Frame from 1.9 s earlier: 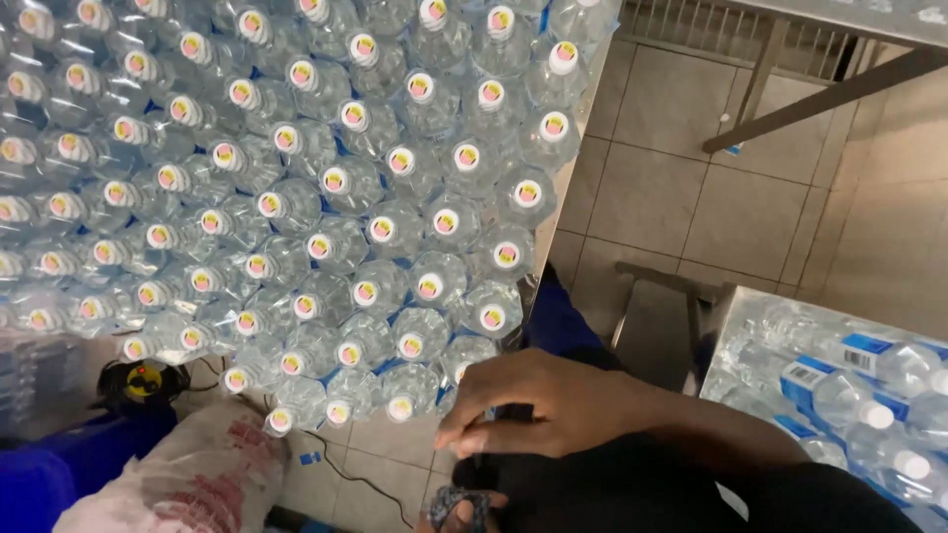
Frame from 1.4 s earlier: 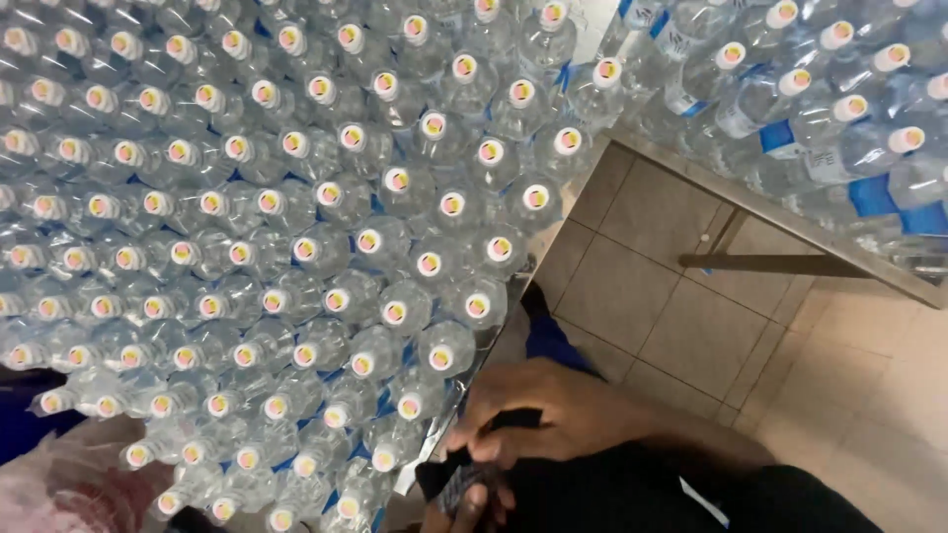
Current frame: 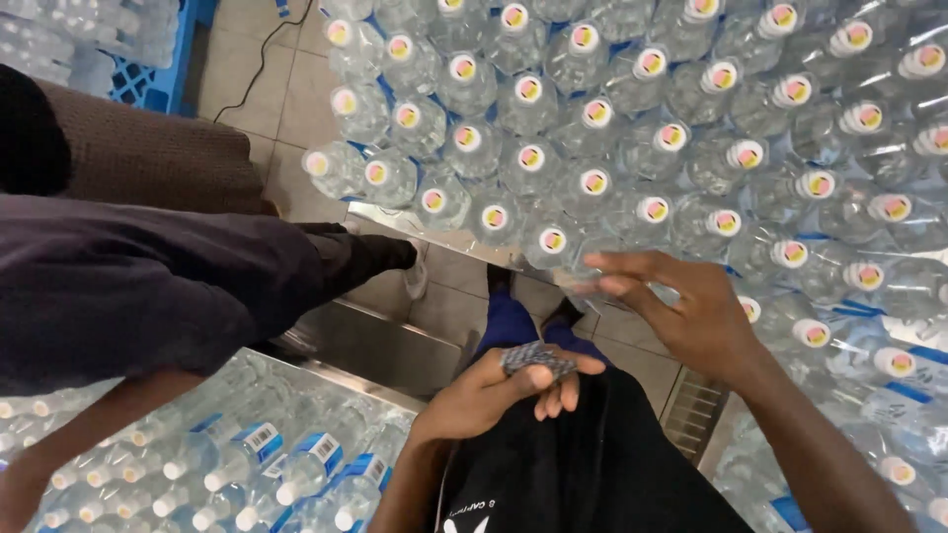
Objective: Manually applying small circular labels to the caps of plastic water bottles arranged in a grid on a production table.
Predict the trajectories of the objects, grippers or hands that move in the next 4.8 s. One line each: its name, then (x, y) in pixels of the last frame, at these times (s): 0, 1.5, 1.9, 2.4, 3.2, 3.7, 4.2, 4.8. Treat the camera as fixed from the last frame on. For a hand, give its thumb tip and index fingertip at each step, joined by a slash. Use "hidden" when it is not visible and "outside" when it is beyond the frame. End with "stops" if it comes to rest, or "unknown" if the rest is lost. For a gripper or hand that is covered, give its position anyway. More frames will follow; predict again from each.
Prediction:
bunch of black-and-clear patterned plastic cap seals: (533, 360) (356, 258) (408, 271) (416, 266) (369, 251) (420, 272) (449, 282) (427, 263)
left hand: (549, 368)/(598, 363) (345, 242)/(391, 227) (415, 263)/(452, 264) (427, 266)/(457, 270) (376, 243)/(411, 231) (433, 271)/(454, 307) (462, 289)/(486, 310) (433, 260)/(469, 259)
right hand: (612, 286)/(593, 263) (373, 193)/(376, 173) (404, 259)/(396, 242) (429, 251)/(414, 230) (434, 221)/(441, 214) (426, 270)/(429, 259) (474, 278)/(469, 264) (493, 233)/(483, 219)

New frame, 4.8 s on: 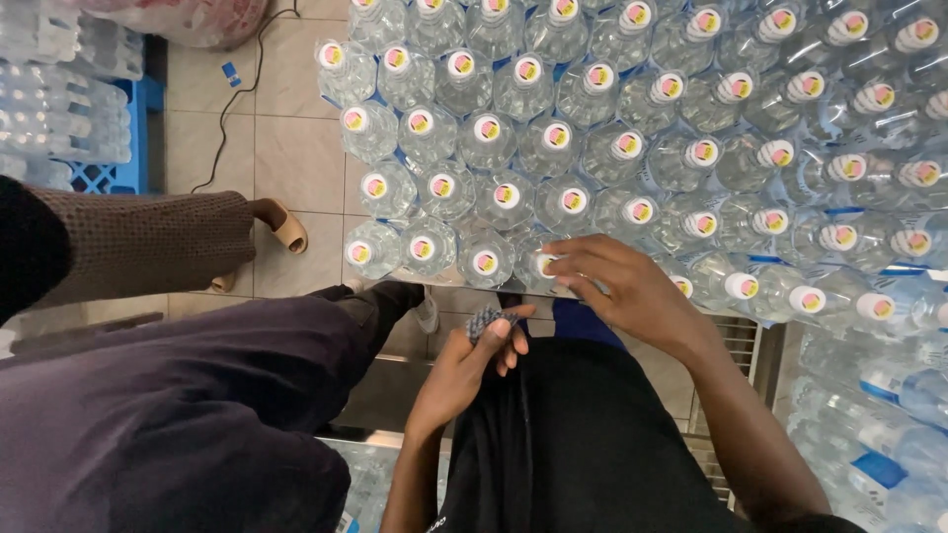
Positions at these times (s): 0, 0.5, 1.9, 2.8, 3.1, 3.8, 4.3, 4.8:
bunch of black-and-clear patterned plastic cap seals: (493, 323) (528, 327) (574, 319) (595, 332) (579, 327) (620, 331) (618, 338) (649, 336)
left hand: (501, 319)/(532, 308) (543, 323)/(575, 331) (592, 319)/(620, 320) (614, 336)/(641, 344) (600, 327)/(629, 331) (639, 337)/(646, 371) (645, 343)/(658, 359) (670, 343)/(681, 377)
right hand: (559, 282)/(546, 270) (549, 287)/(548, 245) (634, 269)/(617, 255) (618, 294)/(604, 266) (619, 298)/(603, 271) (693, 314)/(690, 296) (672, 309)/(677, 289) (684, 337)/(689, 303)

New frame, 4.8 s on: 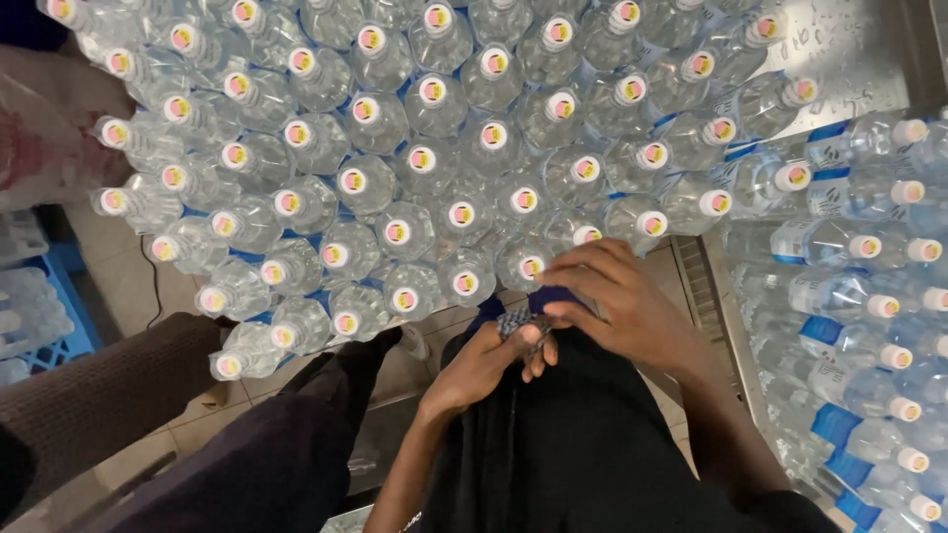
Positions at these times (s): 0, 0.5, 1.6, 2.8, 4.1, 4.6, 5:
bunch of black-and-clear patterned plastic cap seals: (520, 323) (561, 303) (569, 299) (559, 311) (561, 308) (591, 298) (608, 301)
left hand: (537, 323)/(564, 347) (578, 309)/(596, 334) (573, 306)/(598, 303) (568, 313)/(587, 345) (585, 305)/(609, 315) (617, 298)/(637, 296) (636, 301)/(653, 301)
right hand: (542, 314)/(535, 280) (596, 302)/(589, 272) (618, 234)/(620, 218) (582, 260)/(585, 221) (660, 211)/(639, 189) (682, 217)/(664, 191) (692, 213)/(677, 180)

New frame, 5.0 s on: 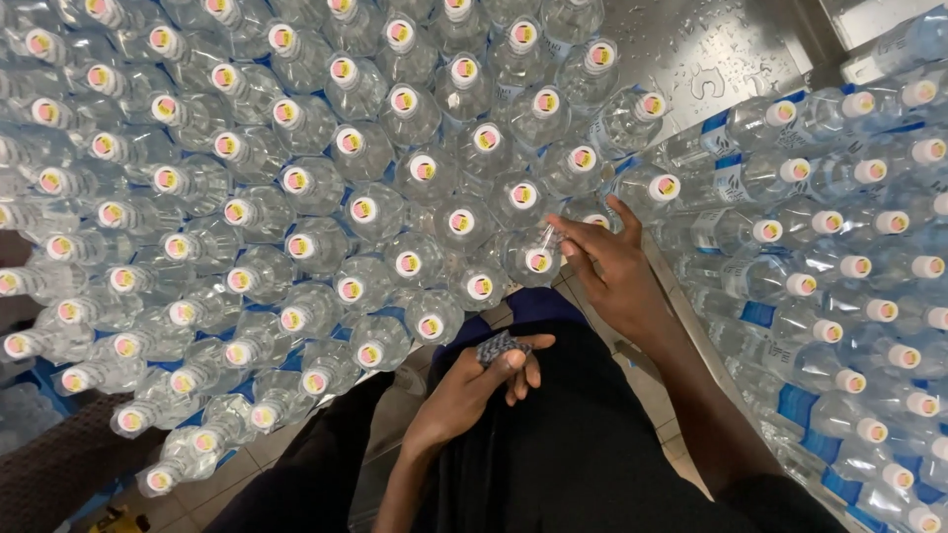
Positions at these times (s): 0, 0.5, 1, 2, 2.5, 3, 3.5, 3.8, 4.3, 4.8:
bunch of black-and-clear patterned plastic cap seals: (502, 349) (489, 349) (500, 343) (532, 329) (524, 333) (517, 329) (536, 320) (567, 313) (611, 286) (627, 265)
left hand: (520, 349)/(552, 338) (507, 348)/(540, 333) (517, 342)/(549, 331) (547, 333)/(576, 355) (540, 331)/(568, 311) (533, 329)/(562, 306) (554, 320)/(578, 298) (585, 321)/(601, 351) (640, 285)/(649, 276) (654, 254)/(665, 254)
right hand: (567, 247)/(550, 216) (561, 260)/(534, 242) (545, 277)/(540, 255) (559, 338)/(551, 306) (619, 253)/(622, 236) (601, 247)/(599, 230) (603, 256)/(613, 200) (595, 327)/(584, 299) (700, 220)/(692, 204) (668, 206)/(669, 195)

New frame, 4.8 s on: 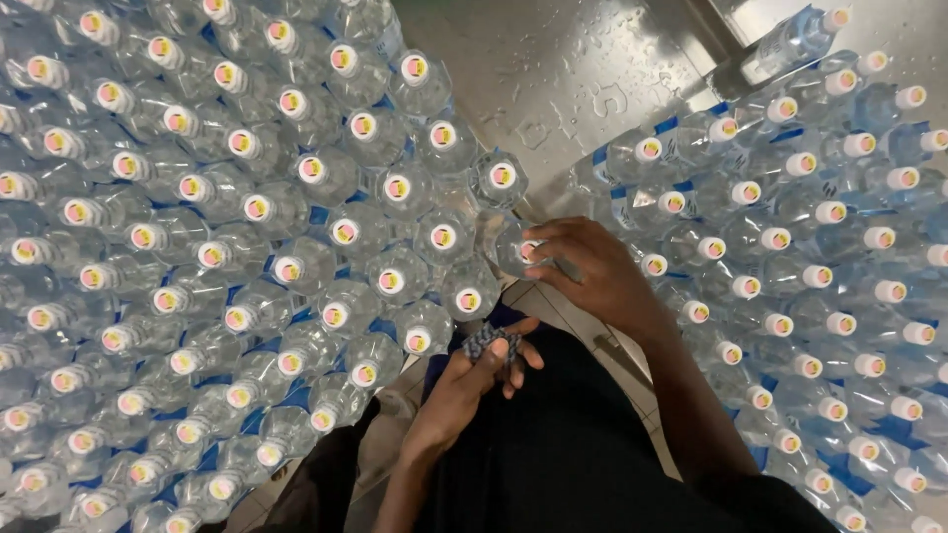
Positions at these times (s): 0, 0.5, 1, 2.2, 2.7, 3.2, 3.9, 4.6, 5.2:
bunch of black-and-clear patterned plastic cap seals: (490, 343) (496, 349) (544, 365) (597, 288) (632, 267) (685, 242) (686, 253) (657, 244) (649, 243)
left hand: (503, 339)/(537, 319) (512, 345)/(540, 330) (565, 367)/(580, 388) (630, 290)/(621, 271) (661, 269)/(655, 257) (713, 232)/(715, 235) (705, 236)/(706, 247) (675, 221)/(676, 233) (665, 220)/(667, 232)
right hand: (532, 273)/(532, 261) (530, 276)/(531, 223) (575, 394)/(571, 361) (832, 18)/(829, 13) (818, 19)/(833, 14) (842, 54)/(832, 26) (888, 97)/(872, 88) (892, 44)/(893, 31) (871, 54)/(868, 47)

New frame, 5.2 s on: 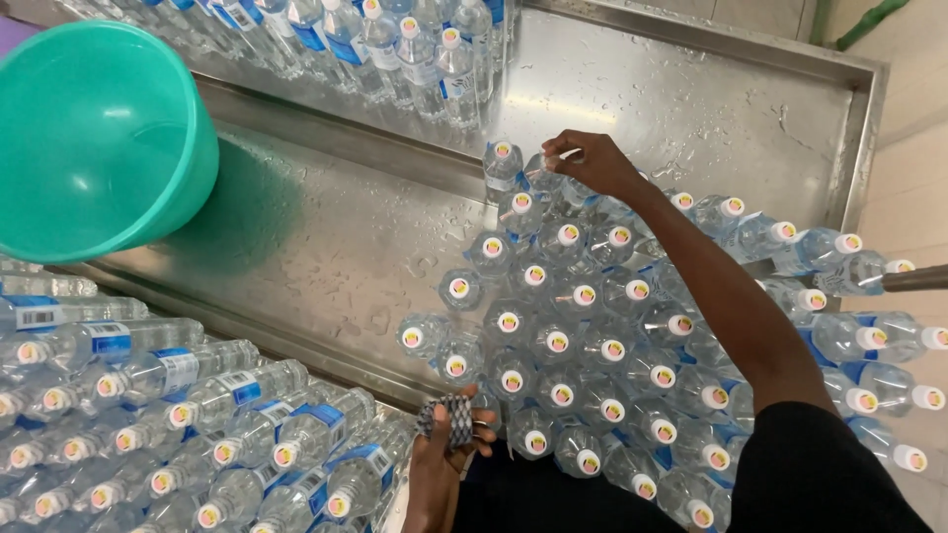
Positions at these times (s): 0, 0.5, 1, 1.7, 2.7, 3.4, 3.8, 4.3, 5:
bunch of black-and-clear patterned plastic cap seals: (449, 419) (454, 418) (485, 401) (485, 410) (474, 413) (497, 409) (494, 411) (506, 405) (509, 409)
left hand: (439, 403)/(472, 388) (448, 403)/(479, 386) (499, 401)/(526, 385) (490, 407)/(515, 394) (480, 407)/(501, 390) (507, 408)/(525, 390) (505, 410)/(521, 391) (513, 403)/(535, 389) (519, 405)/(540, 401)
right hand: (546, 163)/(545, 155) (548, 173)/(539, 145) (504, 388)/(481, 362) (575, 166)/(562, 155) (607, 161)/(593, 153) (593, 171)/(586, 154) (597, 177)/(584, 160) (557, 301)/(541, 280) (584, 252)/(574, 244)

